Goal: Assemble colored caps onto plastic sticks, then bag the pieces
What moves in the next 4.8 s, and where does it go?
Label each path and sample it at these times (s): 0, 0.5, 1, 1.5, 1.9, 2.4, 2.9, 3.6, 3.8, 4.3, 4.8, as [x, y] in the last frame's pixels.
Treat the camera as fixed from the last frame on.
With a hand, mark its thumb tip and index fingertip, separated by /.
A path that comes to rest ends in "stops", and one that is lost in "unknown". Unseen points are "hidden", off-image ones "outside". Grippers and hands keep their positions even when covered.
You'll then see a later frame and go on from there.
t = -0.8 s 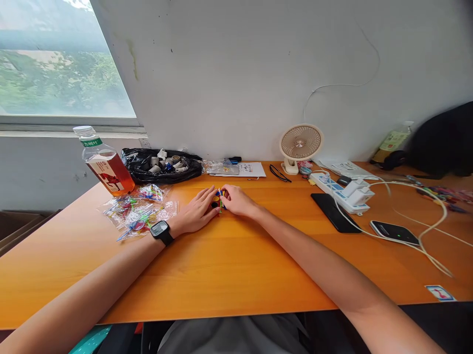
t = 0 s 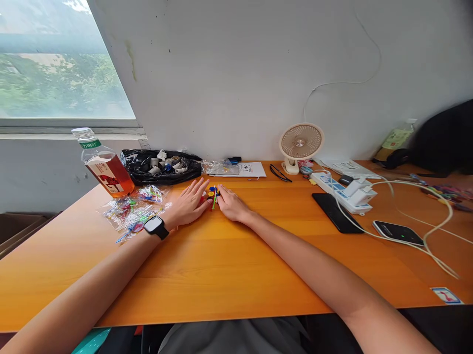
small clear plastic bag: [164, 208] [164, 208] [164, 208] [164, 208] [169, 213] [225, 247] [248, 207] [248, 180] [248, 174] [217, 166] [222, 167]
bunch of colored caps and sticks: hidden hidden hidden hidden [165, 211] [223, 242] [242, 211] [265, 215] [265, 215] [263, 216] [261, 213]
left hand: [211, 200]/[210, 183] [203, 200]/[200, 193] [204, 201]/[198, 198] [198, 197]/[194, 194] [173, 219]/[171, 212] [222, 246]/[229, 222] [238, 212]/[241, 218] unknown
right hand: [217, 198]/[216, 187] [220, 201]/[214, 191] [219, 202]/[215, 200] [219, 201]/[216, 198] [221, 204]/[219, 203] [222, 239]/[217, 231] [265, 211]/[260, 198] [270, 195]/[266, 203] [270, 197]/[266, 198] [267, 214]/[262, 214] [260, 211]/[255, 202]

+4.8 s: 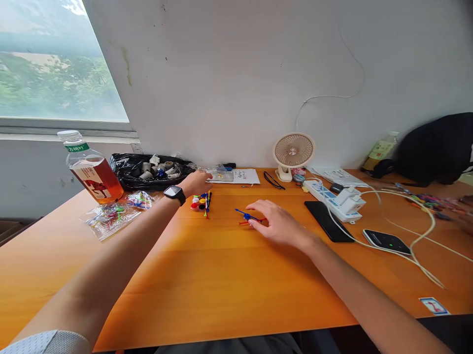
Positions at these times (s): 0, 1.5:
bunch of colored caps and sticks: [253, 221] [263, 224]
blue plastic stick: [245, 214] [234, 198]
left hand: [211, 184]/[212, 181] [219, 200]/[221, 196]
right hand: [253, 219]/[247, 210] [239, 209]/[246, 200]

